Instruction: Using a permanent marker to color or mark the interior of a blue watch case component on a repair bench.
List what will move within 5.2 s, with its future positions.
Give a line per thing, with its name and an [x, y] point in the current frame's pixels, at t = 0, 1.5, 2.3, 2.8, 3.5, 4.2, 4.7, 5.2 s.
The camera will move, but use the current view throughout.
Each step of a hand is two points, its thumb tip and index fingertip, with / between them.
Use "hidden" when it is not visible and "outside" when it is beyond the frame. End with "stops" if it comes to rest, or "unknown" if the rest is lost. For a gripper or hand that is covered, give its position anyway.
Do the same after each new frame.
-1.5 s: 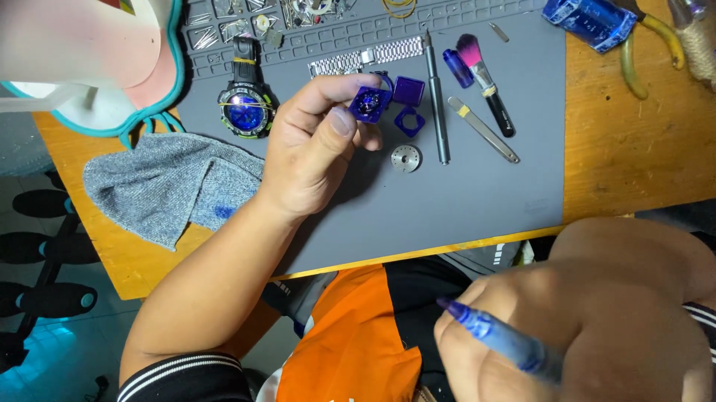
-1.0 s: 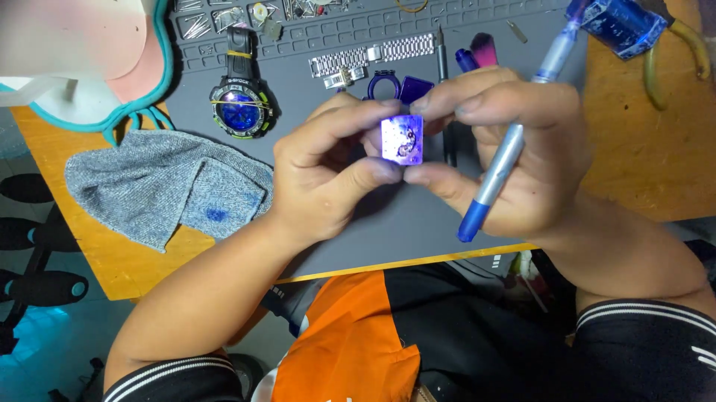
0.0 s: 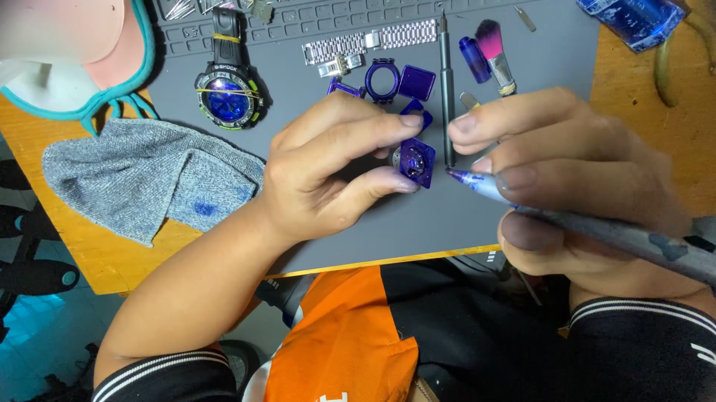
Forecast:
blue and silver permanent marker: [610, 232] [590, 216] [578, 215] [575, 221] [574, 215] [525, 146] [567, 128] [603, 139]
blue square watch dial: [416, 162] [426, 155] [422, 151] [419, 151] [417, 145] [405, 146] [430, 137] [422, 143]
left hand: [412, 179]/[408, 124] [422, 173]/[416, 120] [425, 179]/[404, 123] [426, 182]/[400, 126] [426, 179]/[399, 123] [427, 179]/[373, 135] [421, 179]/[413, 100] [411, 166]/[399, 113]
right hand: [504, 222]/[510, 179] [482, 200]/[495, 176] [477, 200]/[488, 173] [475, 213]/[480, 182] [467, 205]/[476, 173] [442, 142]/[463, 97] [457, 119]/[485, 86] [533, 109]/[533, 70]

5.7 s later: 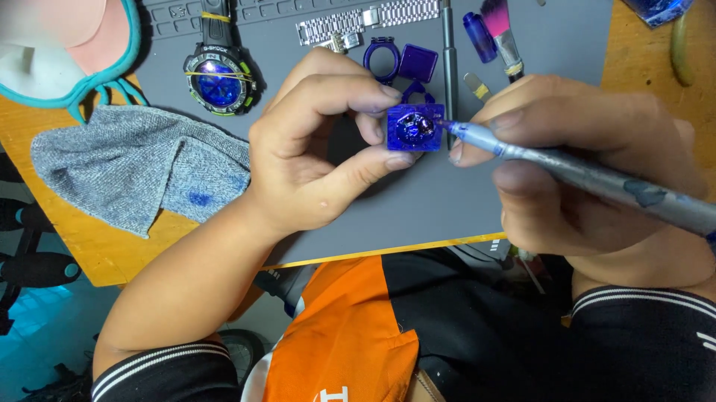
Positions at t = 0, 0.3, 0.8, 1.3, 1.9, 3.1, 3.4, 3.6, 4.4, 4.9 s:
blue and silver permanent marker: [599, 182] [594, 187] [581, 195] [553, 208] [530, 205] [486, 200] [490, 194] [473, 201] [542, 170] [593, 83]
blue square watch dial: [415, 127] [418, 124] [414, 118] [407, 109] [407, 102] [388, 95] [395, 100] [394, 102] [401, 102] [388, 115]
left hand: [405, 153]/[388, 98] [407, 146]/[388, 98] [407, 146]/[383, 93] [400, 135]/[369, 95] [397, 132]/[362, 102] [375, 125]/[329, 109] [374, 126]/[334, 116] [370, 128]/[339, 117] [393, 132]/[357, 102] [375, 135]/[388, 100]
right hand: [500, 171]/[501, 132] [490, 177]/[493, 141] [480, 187]/[487, 144] [458, 176]/[461, 143] [437, 178]/[433, 142] [418, 177]/[415, 148] [416, 166]/[417, 137] [409, 177]/[403, 150] [439, 139]/[443, 116] [495, 54]/[507, 35]

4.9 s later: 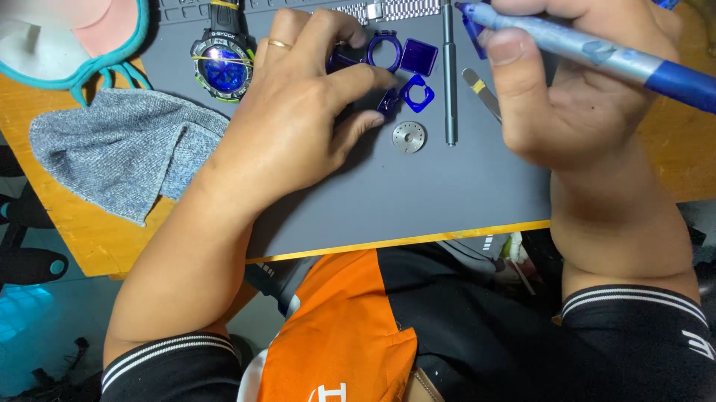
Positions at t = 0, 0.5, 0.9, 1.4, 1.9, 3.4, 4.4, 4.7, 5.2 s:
blue and silver permanent marker: [593, 54] [576, 42] [574, 51] [540, 59] [547, 70] [495, 101] [482, 171] [499, 193] [499, 149]
blue marker cap: [475, 39] hidden hidden hidden hidden [420, 97] [411, 113] [426, 142] [415, 97]
left hand: [380, 114]/[394, 78] [369, 111]/[388, 57] outside outside outside [404, 112]/[423, 85] [392, 106]/[394, 91] [403, 136]/[393, 133] [397, 108]/[387, 66]
right hand: [501, 25]/[511, 10] [484, 27]/[506, 24] [482, 33]/[487, 16] [455, 44]/[459, 33] [461, 48]/[466, 27] [404, 155]/[439, 92] [478, 198]/[410, 86] [491, 199]/[404, 113] [476, 140]/[451, 83]

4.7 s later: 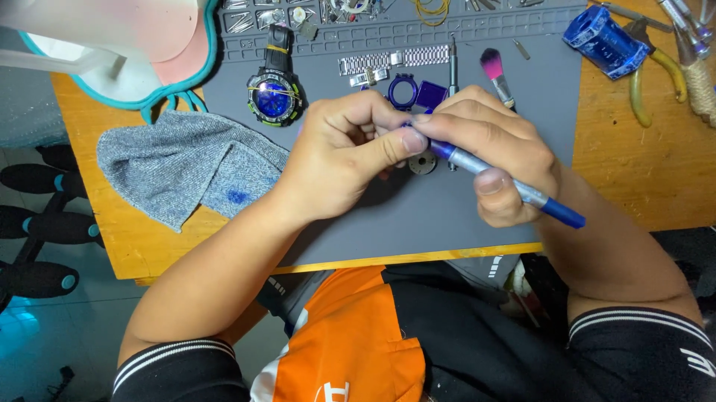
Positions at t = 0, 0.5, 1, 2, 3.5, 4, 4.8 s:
blue and silver permanent marker: [494, 176] [496, 150] [514, 79] stops
blue marker cap: [436, 145] [429, 111] [511, 29] [493, 42] stops
blue rectangular watch case frame: hidden hidden [370, 109] [411, 190] [441, 220] [405, 188] [408, 190]
grey cloth with blue stain: [188, 168] [188, 168] [188, 168] [188, 168] [408, 243] [378, 219] [325, 191]
left hand: [419, 138]/[411, 137] [415, 116]/[409, 85] [377, 137]/[363, 80] [403, 220]/[378, 169] [396, 232]/[415, 211] [355, 221]/[353, 201] [290, 217]/[299, 214]
right hand: [488, 176]/[421, 120] [476, 140]/[456, 100] [531, 71]/[494, 49] [446, 192]/[391, 135] [459, 237]/[402, 191] [408, 220]/[414, 146] [404, 211]/[448, 168]

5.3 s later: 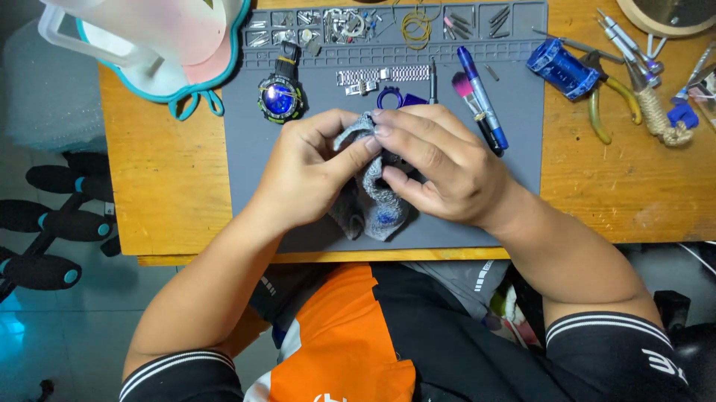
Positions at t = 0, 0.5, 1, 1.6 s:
blue rectangular watch case frame: [379, 124] [380, 96] [388, 108] [404, 120]
grey cloth with blue stain: [373, 184] [368, 163] [396, 147] [407, 148]
left hand: [377, 142]/[379, 134] [364, 93]/[359, 115] [377, 115]/[366, 131] [392, 141]/[394, 127]
right hand: [379, 165]/[385, 131] [400, 135]/[393, 103] [430, 123]/[427, 128] [411, 142]/[422, 133]

